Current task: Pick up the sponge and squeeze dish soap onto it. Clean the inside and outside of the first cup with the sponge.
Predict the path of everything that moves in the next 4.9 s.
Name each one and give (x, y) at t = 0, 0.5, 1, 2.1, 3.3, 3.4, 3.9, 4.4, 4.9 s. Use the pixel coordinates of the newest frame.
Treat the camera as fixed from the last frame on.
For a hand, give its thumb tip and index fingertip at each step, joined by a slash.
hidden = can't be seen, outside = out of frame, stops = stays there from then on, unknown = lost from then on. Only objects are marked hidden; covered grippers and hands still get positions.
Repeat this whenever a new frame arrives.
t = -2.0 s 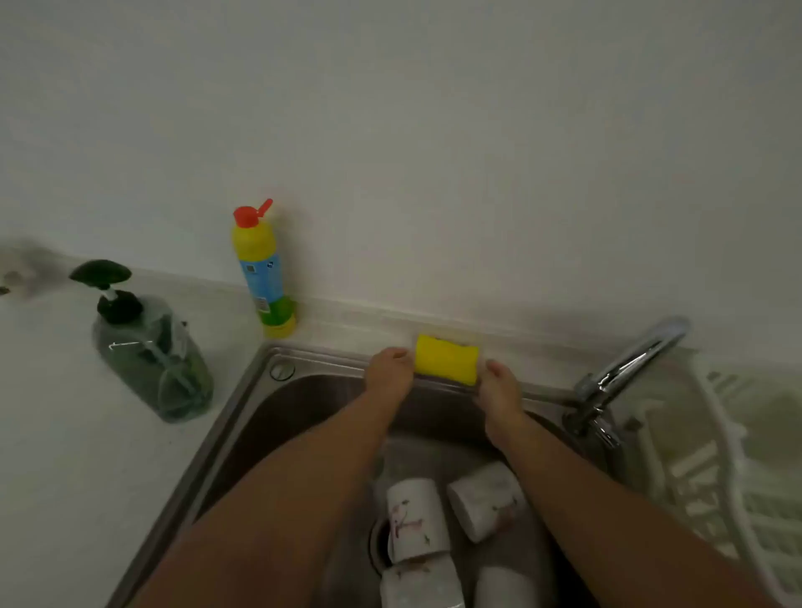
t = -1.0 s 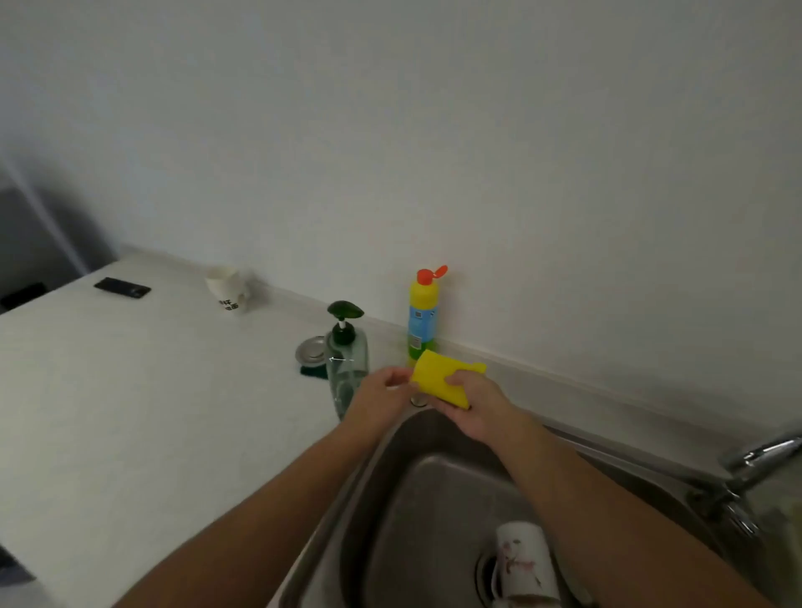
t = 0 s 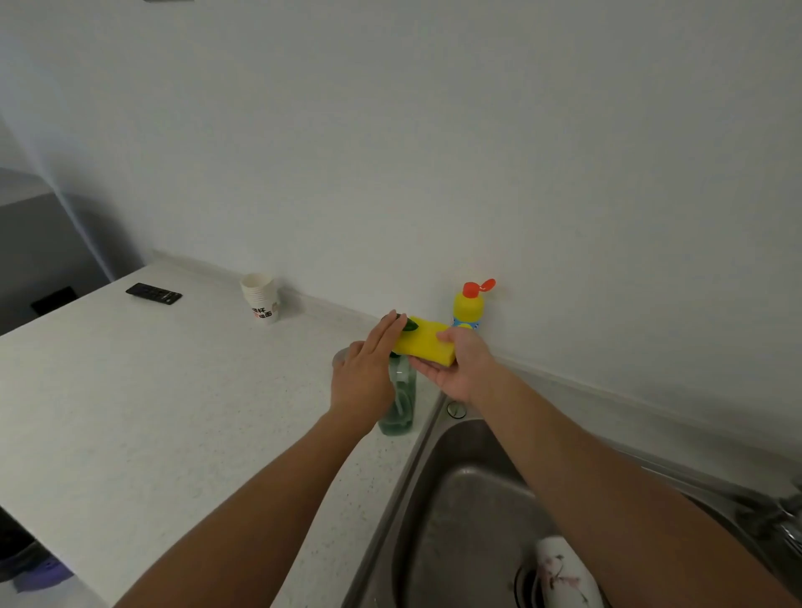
yellow sponge with green scouring side: (425, 341) (445, 345) (623, 449) outside outside outside outside (630, 600) (631, 606)
white mug with pink blossoms and black lettering: outside outside outside outside (634, 591) (636, 601) (644, 588) (609, 574) (621, 558)
left hand: (377, 377)/(400, 314) (384, 372)/(402, 309) (586, 462)/(585, 431) outside outside/(628, 601) outside/(624, 603) outside (628, 577)/(623, 531) outside/(617, 512)
right hand: (429, 339)/(437, 336) (451, 341)/(455, 336) (631, 449)/(631, 437) outside outside/(610, 607) outside outside outside (603, 591)/(601, 567)

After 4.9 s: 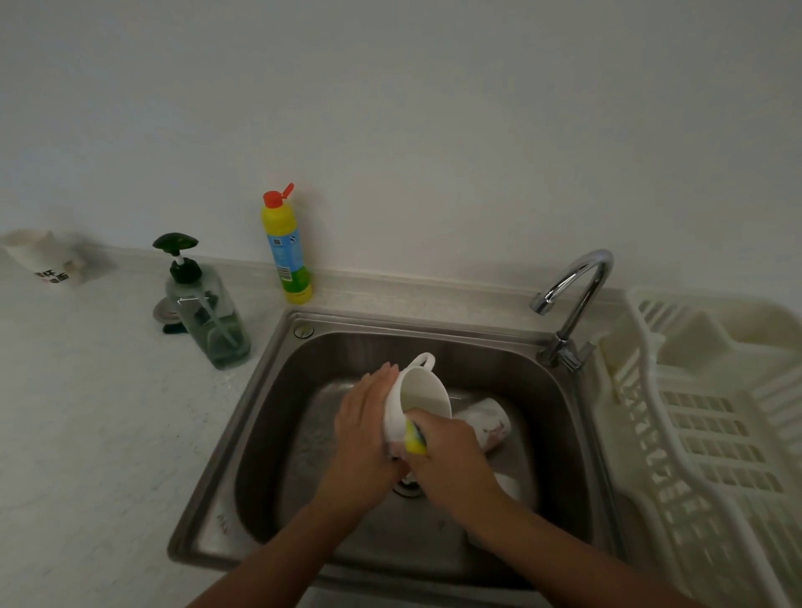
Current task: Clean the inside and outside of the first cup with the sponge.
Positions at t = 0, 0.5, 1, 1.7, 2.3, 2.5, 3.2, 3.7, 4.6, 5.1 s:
yellow sponge with green scouring side: (416, 439) (433, 482) (419, 427) (428, 467) (412, 471) (412, 440) (429, 472) (425, 418) (429, 426) (432, 458)
white mug with pink blossoms and black lettering: (414, 406) (417, 430) (415, 431) (403, 449) (399, 443) (398, 457) (420, 456) (411, 458) (414, 505) (425, 446)
left hand: (434, 446)/(393, 366) (425, 477)/(418, 378) (419, 474)/(421, 376) (407, 491)/(422, 387) (411, 481)/(418, 386) (400, 492)/(426, 398) (419, 491)/(440, 394) (403, 495)/(428, 396) (413, 517)/(440, 449) (419, 486)/(426, 379)
right hand: (392, 435)/(395, 418) (437, 466)/(409, 441) (454, 485)/(427, 443) (466, 492)/(429, 442) (392, 484)/(367, 461) (457, 474)/(416, 449) (440, 459)/(424, 447) (439, 512)/(417, 472) (470, 458)/(432, 454) (428, 452)/(405, 438)

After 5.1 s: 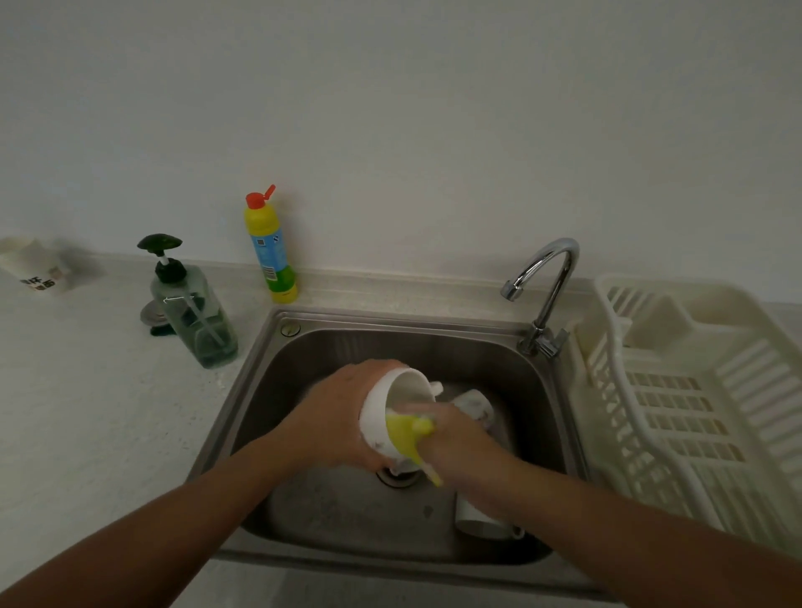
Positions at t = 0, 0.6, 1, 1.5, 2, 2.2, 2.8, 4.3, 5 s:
yellow sponge with green scouring side: (410, 438) (412, 460) (405, 419) (411, 427) (417, 436) (410, 457) (413, 433) (423, 476) (419, 456)
white mug with pink blossoms and black lettering: (393, 416) (392, 410) (390, 430) (380, 449) (398, 422) (398, 420) (403, 408) (390, 445) (412, 409)
left hand: (398, 464)/(403, 364) (401, 457)/(400, 360) (395, 480)/(412, 373) (384, 478)/(420, 410) (417, 463)/(406, 375) (417, 459)/(400, 372) (415, 450)/(408, 363) (385, 479)/(429, 395) (413, 452)/(411, 364)
right hand: (407, 432)/(385, 421) (418, 451)/(385, 424) (451, 464)/(412, 437) (445, 438)/(404, 426) (402, 456)/(388, 418) (400, 467)/(370, 440) (418, 466)/(397, 431) (452, 479)/(411, 459) (394, 447)/(392, 436)

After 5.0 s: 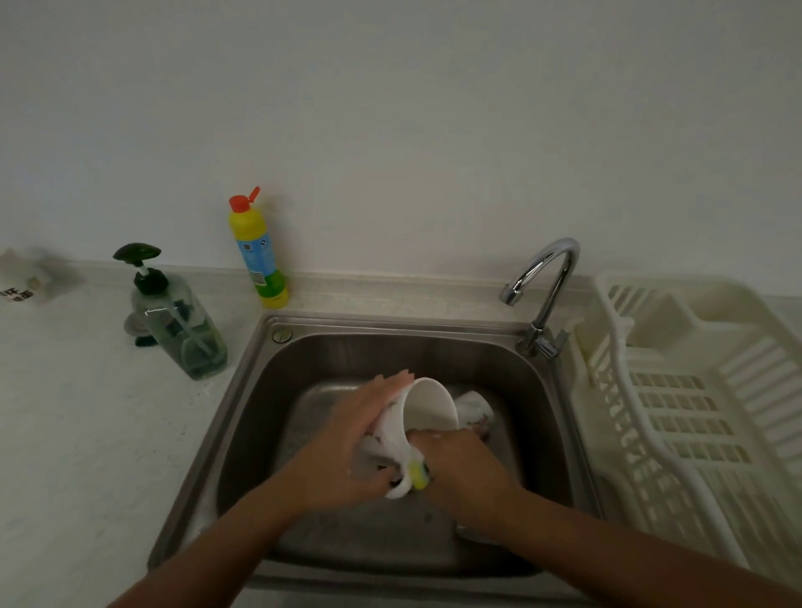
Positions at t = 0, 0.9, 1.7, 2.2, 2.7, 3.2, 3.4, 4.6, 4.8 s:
yellow sponge with green scouring side: (419, 473) (393, 490) (394, 466) (422, 467) (414, 491) (429, 484) (418, 430) (449, 377) (427, 402)
white mug with pink blossoms and black lettering: (410, 425) (385, 429) (384, 448) (403, 416) (404, 432) (404, 431) (408, 449) (372, 396) (375, 393)
left hand: (411, 471)/(408, 377) (336, 354)/(367, 395) (362, 352)/(380, 400) (370, 423)/(378, 375) (420, 485)/(399, 378) (414, 487)/(407, 379) (411, 506)/(419, 393) (402, 408)/(361, 356) (404, 395)/(362, 358)
right hand: (392, 464)/(390, 451) (398, 484)/(385, 460) (396, 522)/(376, 486) (425, 494)/(406, 463) (406, 489)/(384, 458) (404, 486)/(425, 515) (456, 468)/(429, 447) (454, 386)/(439, 350) (417, 416)/(416, 367)

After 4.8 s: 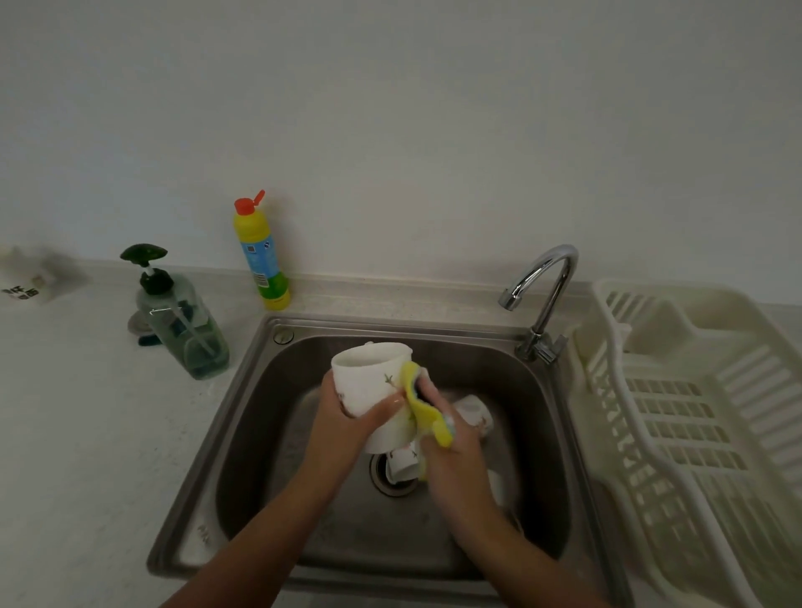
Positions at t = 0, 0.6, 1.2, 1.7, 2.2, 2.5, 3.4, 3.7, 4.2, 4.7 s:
yellow sponge with green scouring side: (426, 404) (468, 400) (410, 443) (411, 427) (395, 429) (379, 427) (398, 416) (431, 399) (427, 424) (395, 435)
white mug with pink blossoms and black lettering: (375, 395) (415, 420) (410, 397) (390, 380) (389, 385) (386, 383) (373, 374) (385, 399) (376, 405) (343, 449)
left hand: (403, 397)/(362, 359) (407, 426)/(377, 367) (385, 382)/(382, 414) (356, 372)/(375, 392) (352, 372)/(368, 391) (350, 378)/(369, 394) (338, 386)/(357, 393) (350, 407)/(363, 410) (326, 373)/(319, 408) (322, 378)/(307, 404)
right hand: (416, 417)/(415, 370) (457, 381)/(442, 364) (403, 471)/(382, 414) (405, 443)/(412, 371) (388, 436)/(381, 368) (381, 435)/(369, 365) (370, 432)/(415, 371) (414, 391)/(436, 357) (424, 408)/(425, 371) (388, 432)/(377, 386)

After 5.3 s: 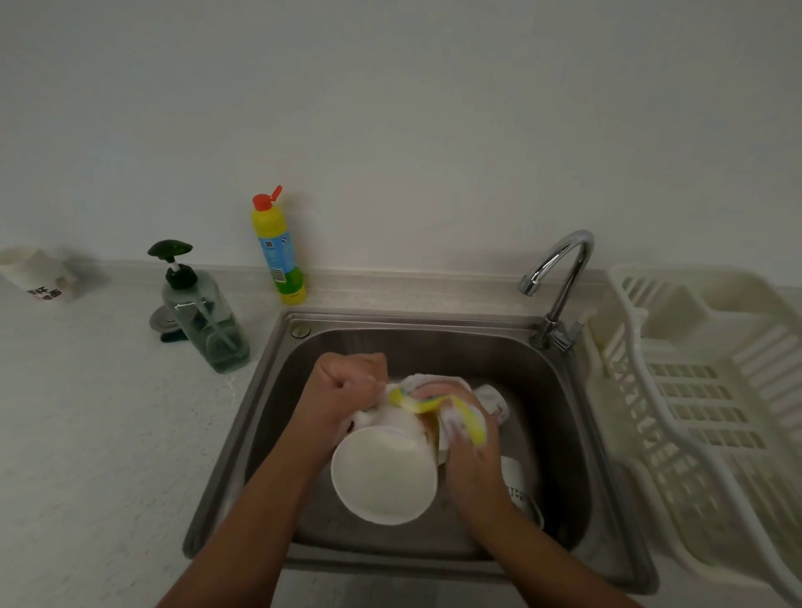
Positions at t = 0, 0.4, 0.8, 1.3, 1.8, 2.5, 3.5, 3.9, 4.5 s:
yellow sponge with green scouring side: (441, 409) (426, 422) (397, 439) (398, 425) (399, 412) (411, 426) (412, 403) (424, 396) (441, 386)
white mug with pink blossoms and black lettering: (386, 464) (375, 465) (360, 462) (359, 457) (358, 453) (378, 482) (370, 426) (382, 406) (400, 372)
left hand: (390, 388)/(363, 414) (385, 380)/(350, 405) (358, 382)/(326, 399) unknown
right hand: (428, 390)/(415, 391) (412, 412)/(397, 378) (389, 429)/(376, 379) unknown

